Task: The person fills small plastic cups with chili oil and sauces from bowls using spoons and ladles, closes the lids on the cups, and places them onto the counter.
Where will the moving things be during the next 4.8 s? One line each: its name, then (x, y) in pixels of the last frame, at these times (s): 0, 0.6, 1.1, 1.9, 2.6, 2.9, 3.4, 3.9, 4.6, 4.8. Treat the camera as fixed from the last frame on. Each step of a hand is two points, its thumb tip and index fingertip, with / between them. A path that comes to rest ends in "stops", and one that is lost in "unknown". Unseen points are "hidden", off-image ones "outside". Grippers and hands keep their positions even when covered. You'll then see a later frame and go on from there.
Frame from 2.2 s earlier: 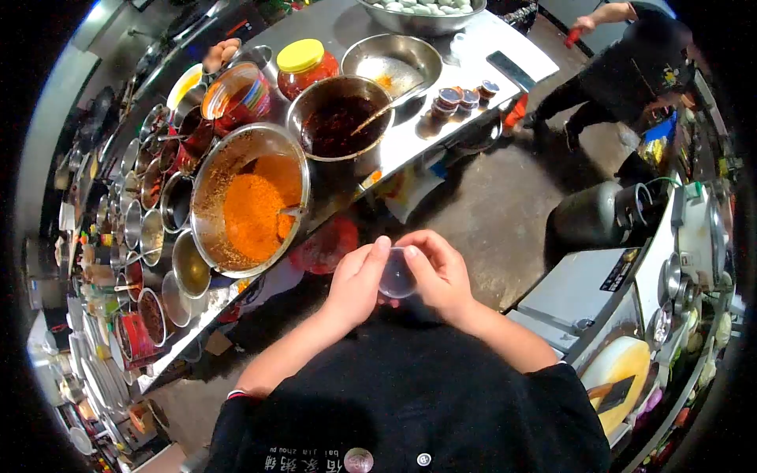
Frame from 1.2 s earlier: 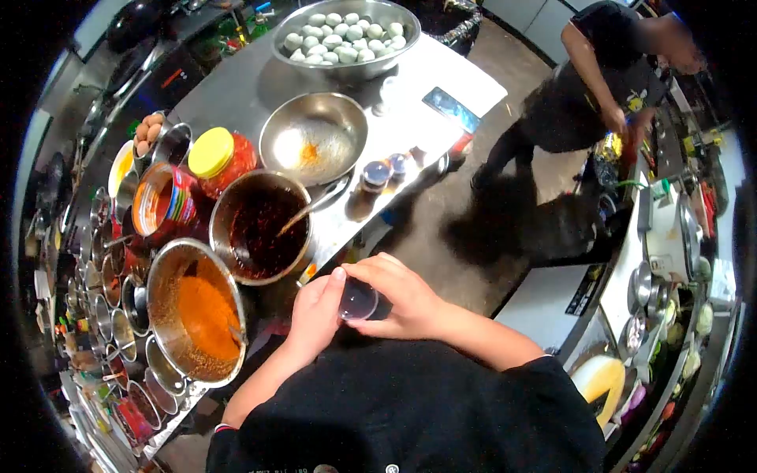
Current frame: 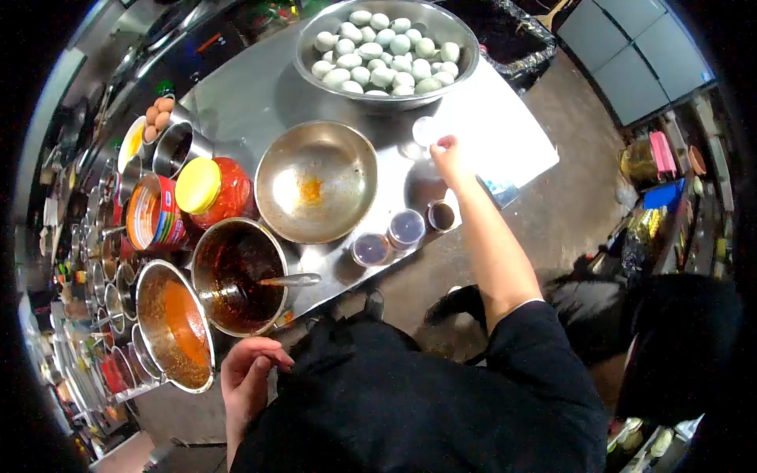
small clear plastic cup with hinged lid: (427, 132) (246, 383) (163, 399) (146, 380) (139, 374) (142, 375) (152, 372) (159, 379) (174, 356) (181, 334)
chili-stained metal ladle: (274, 281) (274, 281) (274, 281) (235, 314) (227, 318) (227, 328) (241, 311) (245, 305) (232, 319) (199, 347)
left hand: (266, 357)/(276, 345) (213, 357)/(244, 339) (140, 383)/(168, 379) (128, 367)/(146, 363) (122, 359)/(138, 360) (125, 360)/(141, 358) (132, 365)/(149, 354) (149, 392)/(153, 357) (182, 376)/(171, 342) (191, 355)/(178, 320)
right hand: (429, 148)/(436, 146) (270, 388)/(262, 372) (276, 247)/(309, 234) (206, 329)/(202, 321) (206, 340)/(202, 331) (210, 355)/(208, 345) (234, 347)/(232, 329) (239, 338)/(236, 323) (229, 360)/(227, 346) (193, 408)/(190, 386)

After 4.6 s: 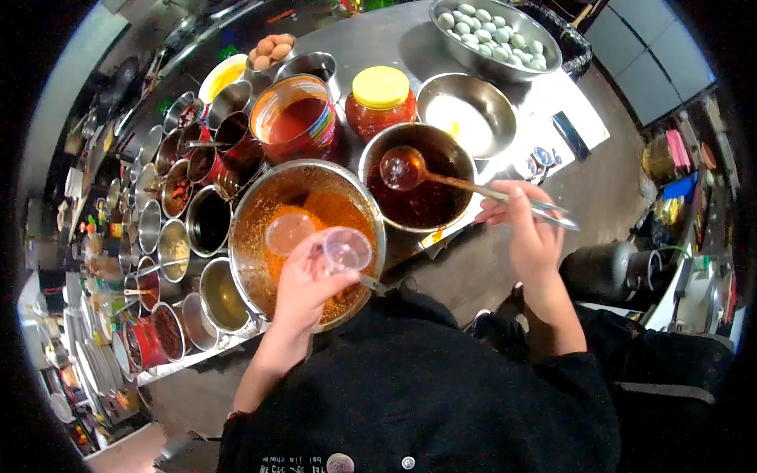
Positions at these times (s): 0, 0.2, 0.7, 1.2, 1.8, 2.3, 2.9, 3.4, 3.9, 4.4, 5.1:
small clear plastic cup with hinged lid: (345, 251) (369, 217) (374, 205) (374, 203) (368, 202) (254, 304) (169, 363) (174, 360) (184, 345) (190, 316) (183, 321)
chili-stained metal ladle: (464, 184) (469, 185) (442, 235) (442, 231) (480, 163) (441, 205) stops
long-handled steel ladle: hidden hidden hidden hidden hidden hidden (228, 325) (204, 329) (188, 337) (173, 355) (206, 333)
left hand: (355, 278)/(341, 233) (383, 242)/(364, 201) (386, 225)/(355, 188) (387, 225)/(355, 188) (388, 229)/(357, 183) (271, 327)/(245, 283) (178, 378)/(162, 349) (182, 375)/(169, 348) (192, 361)/(179, 333) (196, 332)/(184, 305) (191, 333)/(177, 310)
right hand: (516, 189)/(497, 186) (539, 204)/(514, 193) (483, 313)/(474, 291) (479, 311)/(469, 289) (563, 185)/(537, 177) (508, 198)/(511, 201) (234, 330)/(238, 319) (209, 337)/(213, 337) (200, 363)/(200, 359) (196, 399)/(179, 391) (222, 357)/(214, 351)

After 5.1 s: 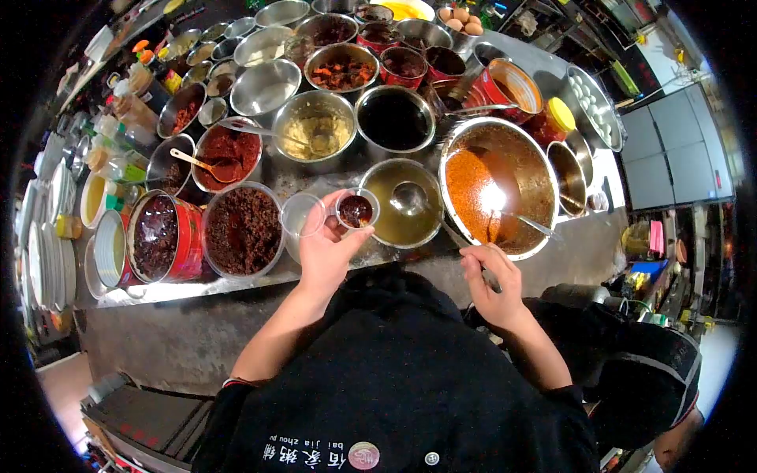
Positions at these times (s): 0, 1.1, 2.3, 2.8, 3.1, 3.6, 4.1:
small clear plastic cup with hinged lid: (356, 210) (361, 201) (362, 169) (365, 173) (359, 177) (365, 164) (379, 151)
long-handled steel ladle: (447, 229) (455, 198) (444, 161) (450, 137) (441, 135) (464, 138) (480, 129)
left hand: (369, 231)/(348, 192) (373, 224)/(352, 184) (376, 191)/(355, 156) (379, 193)/(356, 158) (373, 199)/(351, 162) (379, 184)/(357, 148) (392, 173)/(371, 136)
right hand: (469, 261)/(467, 252) (496, 256)/(492, 250) (491, 205)/(488, 194) (466, 159)/(464, 153) (454, 152)/(454, 145) (500, 171)/(496, 164) (502, 169)/(501, 155)

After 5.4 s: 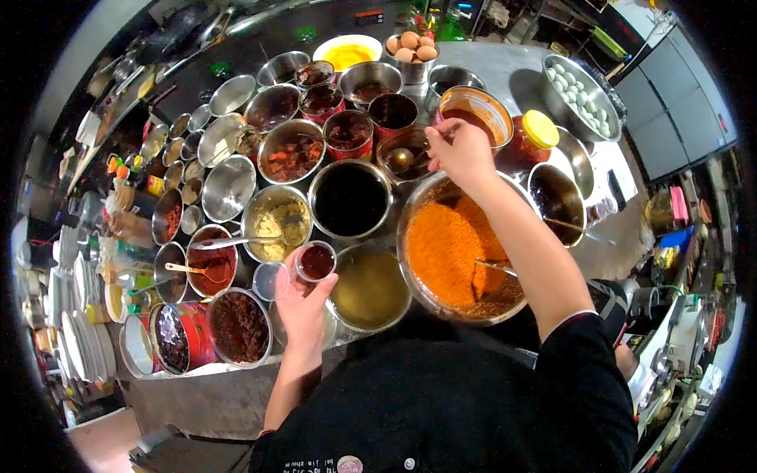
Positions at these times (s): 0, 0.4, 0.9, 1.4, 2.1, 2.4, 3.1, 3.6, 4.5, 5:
small clear plastic cup with hinged lid: (315, 261) (324, 264) (331, 273) (317, 284) (299, 314) (296, 336) (352, 381) (443, 359) (504, 319) (512, 311)
long-handled steel ladle: (428, 148) (446, 148) (445, 196) (383, 307) (398, 308) (387, 318) (399, 303) stops
left hand: (334, 278)/(305, 248) (340, 285)/(314, 253) (342, 297)/(317, 262) (327, 310)/(298, 274) (306, 342)/(260, 291) (301, 367)/(258, 309) (351, 404)/(348, 376) (453, 373)/(450, 327) (507, 292)/(502, 299) (523, 312)/(517, 319)
right hand: (426, 133)/(434, 142) (451, 151)/(454, 150) (475, 218)/(473, 217) (391, 393)/(375, 396) (388, 353)/(388, 347) (367, 356)/(374, 342) (354, 374)/(341, 362) (471, 347)/(448, 341) (530, 298)/(523, 305) (541, 289)/(527, 293)

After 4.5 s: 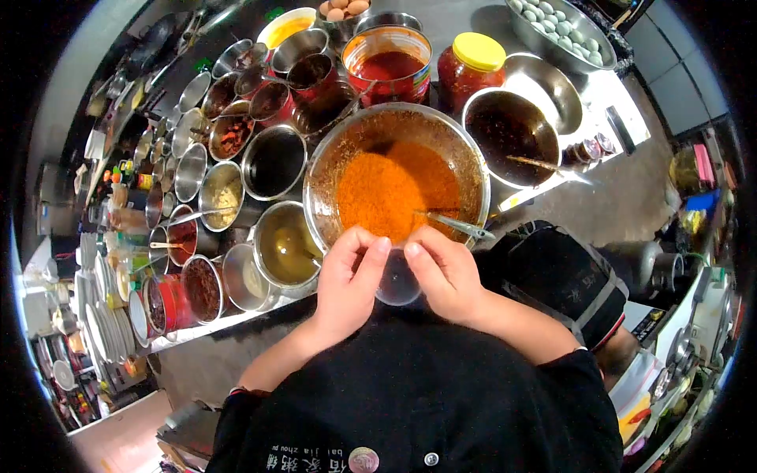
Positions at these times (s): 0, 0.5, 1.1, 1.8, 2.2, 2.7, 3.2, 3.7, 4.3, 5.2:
small clear plastic cup with hinged lid: (397, 278) (409, 269) (408, 282) (372, 321) (339, 332) (490, 256) (630, 142) (618, 141) stops
small clear plastic cup with hinged lid: hidden hidden hidden hidden hidden hidden hidden hidden (603, 98) (520, 214)
left hand: (382, 243)/(382, 252) (405, 270)/(408, 279) (402, 280)/(403, 298) (355, 285)/(379, 304) (332, 292)/(352, 306) (380, 252)/(400, 267) (444, 160)/(448, 166) (473, 129)/(468, 137) (453, 139)/(450, 146) (492, 185)/(512, 197)
right hand: (408, 251)/(411, 261) (430, 239)/(419, 245) (402, 306)/(393, 291) (373, 312)/(368, 304) (336, 334)/(343, 316) (475, 281)/(513, 217) (623, 141)/(634, 135) (615, 108)/(620, 108) (600, 101)/(605, 106) (556, 206)/(547, 167)

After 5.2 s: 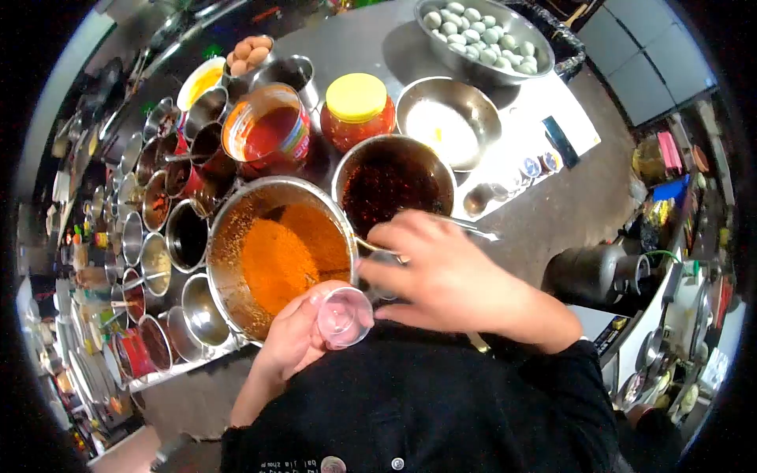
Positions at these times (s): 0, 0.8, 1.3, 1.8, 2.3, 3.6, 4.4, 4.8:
small clear plastic cup with hinged lid: (344, 317) (256, 342) (253, 338) (269, 330) (273, 322) (336, 215) (329, 195) (281, 254)
chili-stained metal ladle: (444, 219) (408, 208) (389, 249) (413, 239) (415, 232) (402, 269) (442, 183) (435, 206)
left hand: (314, 289)/(354, 288) (219, 331)/(256, 321) (233, 359)/(246, 307) (265, 357)/(259, 298) (283, 355)/(275, 295) (351, 241)/(316, 200) (351, 216)/(311, 182) (305, 279)/(264, 241)
right hand: (392, 303)/(372, 267) (425, 191)/(425, 200) (392, 283)/(389, 265) (442, 259)/(432, 251) (457, 238)/(442, 235) (442, 374)/(431, 363) (551, 222)/(522, 205) (471, 212)/(464, 207)

